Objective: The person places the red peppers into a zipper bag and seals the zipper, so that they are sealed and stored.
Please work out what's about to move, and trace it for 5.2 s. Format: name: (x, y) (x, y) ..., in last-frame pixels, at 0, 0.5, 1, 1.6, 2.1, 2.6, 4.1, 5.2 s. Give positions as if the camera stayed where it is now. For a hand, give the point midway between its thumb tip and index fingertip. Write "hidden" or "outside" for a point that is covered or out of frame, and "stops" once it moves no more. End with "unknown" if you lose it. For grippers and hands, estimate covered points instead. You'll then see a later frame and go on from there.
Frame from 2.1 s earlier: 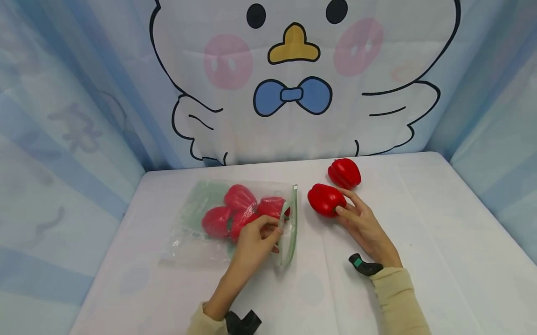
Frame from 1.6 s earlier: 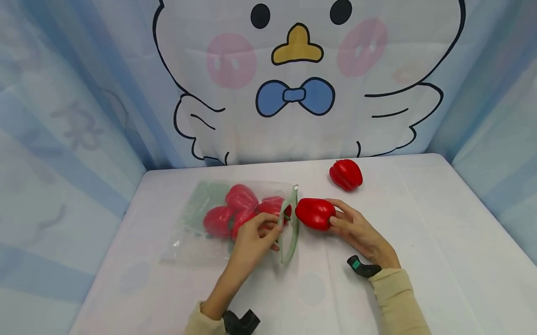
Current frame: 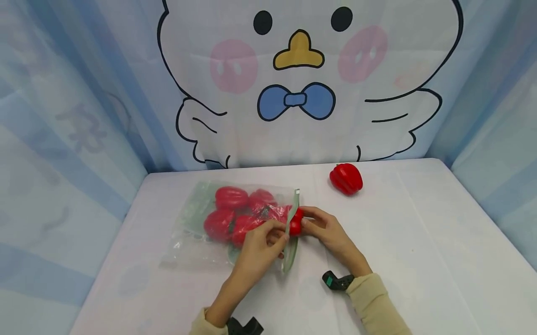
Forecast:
red bell pepper: (285, 221) (282, 222) (277, 222) (265, 227) (250, 232) (240, 236) stops
right hand: (301, 215) (300, 217) (295, 220) (290, 231) (282, 236) (281, 245) (331, 179) (351, 179)

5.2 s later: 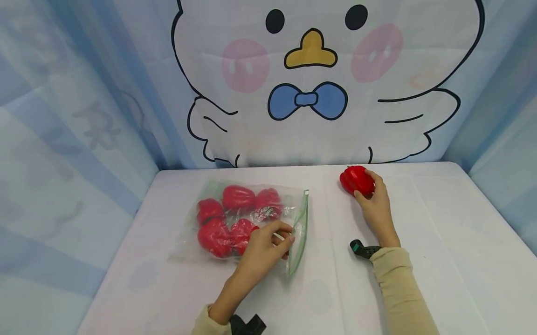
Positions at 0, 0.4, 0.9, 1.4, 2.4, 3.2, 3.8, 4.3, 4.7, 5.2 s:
red bell pepper: (357, 181) (355, 182) (340, 186) (331, 197) (314, 218) (296, 215) (291, 215) (284, 213) (276, 214) (268, 215)
right hand: (362, 181) (361, 181) (347, 185) (338, 195) (323, 214) (309, 213) (305, 215) (297, 219) (293, 221) (288, 226)

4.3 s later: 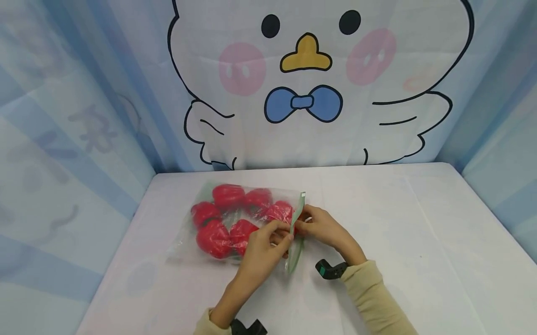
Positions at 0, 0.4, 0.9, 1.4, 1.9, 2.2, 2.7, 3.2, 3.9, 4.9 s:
red bell pepper: (281, 215) (273, 216) (265, 216) stops
left hand: (295, 233) (295, 232) (295, 233) (294, 233) (295, 239) (295, 242) (297, 245) (290, 208) (300, 177) (302, 188)
right hand: (294, 220) (290, 222) (285, 227) (284, 227) (309, 216) (314, 210) (313, 203) (311, 196) (302, 197) (302, 195)

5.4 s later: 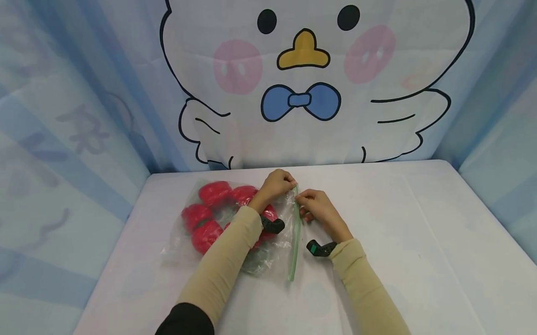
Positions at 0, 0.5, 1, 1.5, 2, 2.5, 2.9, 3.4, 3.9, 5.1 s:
right hand: (297, 200) (298, 209) (298, 220) (297, 227) (296, 235) (297, 241) (296, 245) (295, 254) (295, 264) (298, 284)

